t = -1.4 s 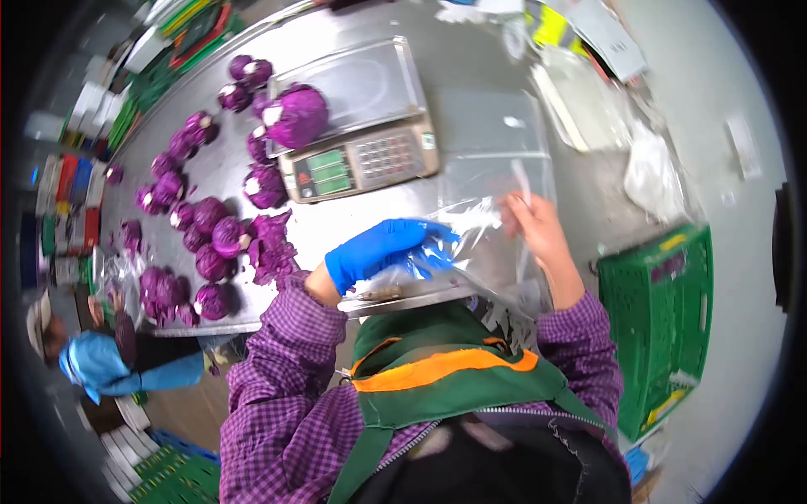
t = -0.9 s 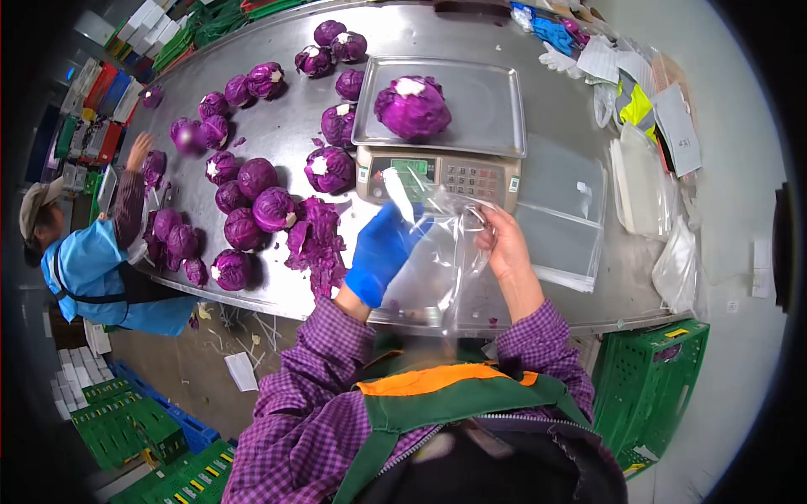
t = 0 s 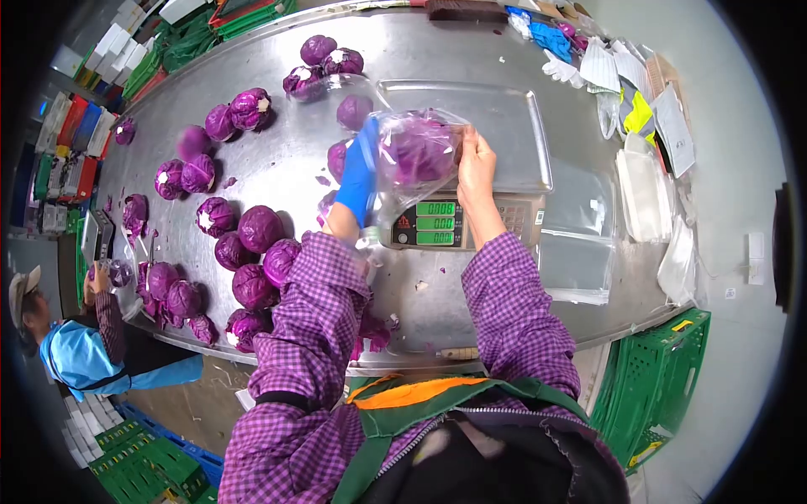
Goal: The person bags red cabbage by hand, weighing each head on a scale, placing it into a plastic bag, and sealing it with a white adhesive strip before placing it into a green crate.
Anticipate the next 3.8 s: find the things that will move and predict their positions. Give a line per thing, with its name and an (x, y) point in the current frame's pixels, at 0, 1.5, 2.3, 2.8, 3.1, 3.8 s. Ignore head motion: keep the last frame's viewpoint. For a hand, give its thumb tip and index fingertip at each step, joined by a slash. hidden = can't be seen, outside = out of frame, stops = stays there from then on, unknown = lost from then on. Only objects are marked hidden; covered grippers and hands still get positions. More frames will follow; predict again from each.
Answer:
red cabbage with white stem: (420, 149) (460, 276) stops
clear plastic bag: (401, 149) (515, 371) (474, 404) (472, 396) (477, 389) (479, 387)
left hand: (373, 130)/(381, 123) (504, 426)/(517, 393) (467, 424)/(476, 420) (463, 422)/(474, 422) (469, 422)/(478, 423) (450, 415)/(435, 399)
right hand: (468, 128)/(451, 130) (521, 384)/(538, 362) (496, 449)/(501, 441) (483, 463)/(487, 457) (480, 437)/(482, 432) (561, 424)/(543, 417)

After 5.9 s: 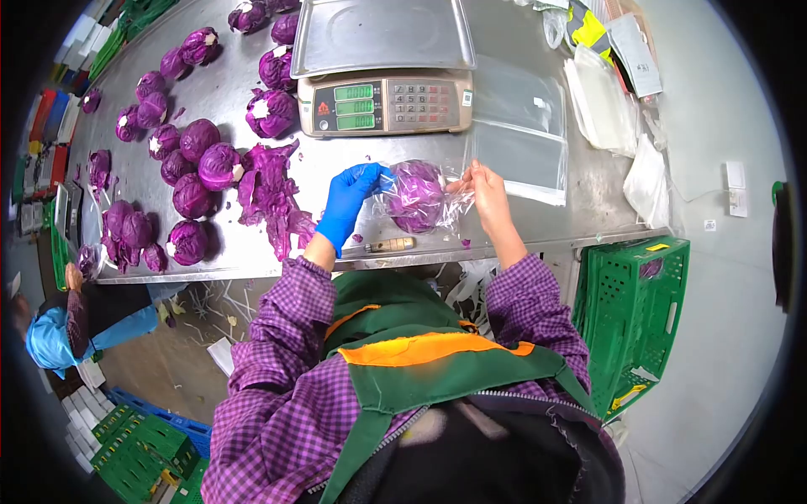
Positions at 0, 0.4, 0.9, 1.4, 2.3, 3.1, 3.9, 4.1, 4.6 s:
red cabbage with white stem: (415, 195) (409, 202) (401, 203) (390, 196) (388, 180) (660, 307) hidden hidden hidden
clear plastic bag: (417, 198) (404, 203) (394, 203) (385, 191) (402, 172) (671, 306) hidden hidden hidden
left hand: (374, 167)/(386, 171) (350, 181)/(367, 187) (329, 243)/(343, 173) (333, 153)/(350, 158) (388, 183)/(393, 142) (678, 310)/(682, 270) (541, 247)/(533, 238) (445, 213)/(442, 203) unknown
right hand: (475, 161)/(464, 178) (452, 169)/(445, 191) (439, 170)/(432, 191) (441, 165)/(426, 176) (449, 169)/(424, 178) (685, 326)/(679, 300) (613, 304)/(611, 298) (612, 296)/(615, 292) unknown

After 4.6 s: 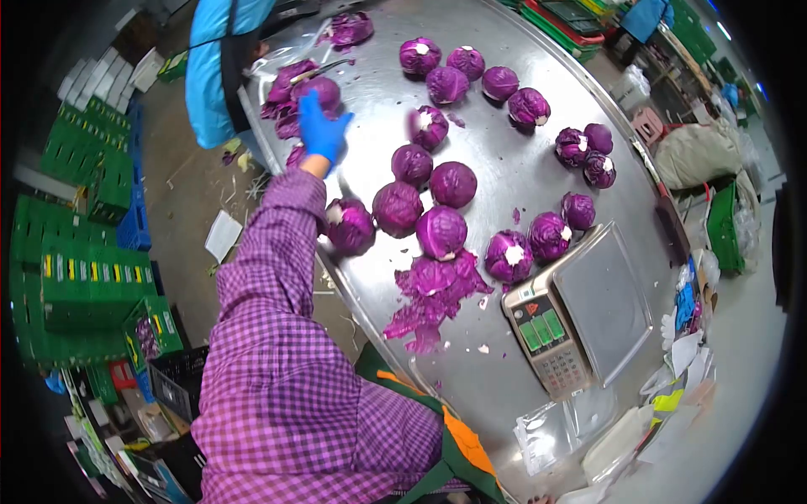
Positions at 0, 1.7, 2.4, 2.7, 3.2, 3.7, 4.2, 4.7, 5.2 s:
round smooth red cabbage: hidden (616, 309) (616, 309) (616, 309) (598, 295) (537, 415) (480, 401) stops
clear plastic bag: hidden (555, 461) (512, 471) (534, 423) (588, 308) (530, 437) (485, 427) (479, 448) (452, 438)
white adhesive backing strip: hidden hidden (562, 424) (560, 364) (535, 413) (505, 461) (465, 464) (430, 464) (401, 463)

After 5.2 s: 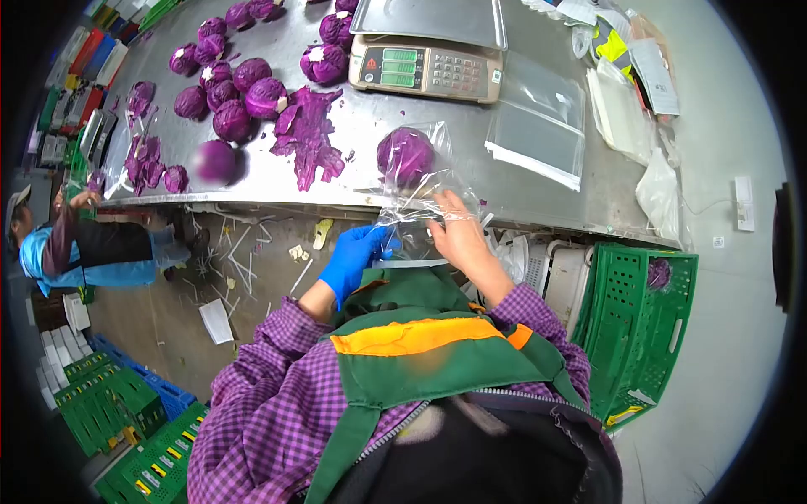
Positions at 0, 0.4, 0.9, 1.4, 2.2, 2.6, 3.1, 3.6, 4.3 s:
round smooth red cabbage: (405, 155) (405, 155) (405, 155) (405, 155) (405, 155) (406, 159) (402, 166) (401, 179) (399, 146)
clear plastic bag: (416, 189) (416, 206) (414, 204) (417, 199) (412, 189) (413, 165) (402, 161) (398, 172) (396, 135)
white adhesive backing strip: (411, 263) (409, 281) (412, 274) (404, 277) hidden hidden hidden hidden hidden
left hand: (383, 227)/(388, 222) (389, 262)/(399, 266) (385, 258)/(395, 259) (395, 260)/(402, 264) (360, 258)/(371, 252) (378, 194)/(382, 184) (363, 174)/(370, 178) (361, 150)/(356, 144) (389, 98)/(418, 113)
right hand: (433, 222)/(440, 196) (418, 272)/(418, 254) (439, 326)/(442, 320) (411, 283)/(414, 274) (470, 199)/(473, 157) (465, 181)/(461, 169) (438, 117)/(431, 124) (439, 142)/(433, 153) (455, 118)/(445, 128)

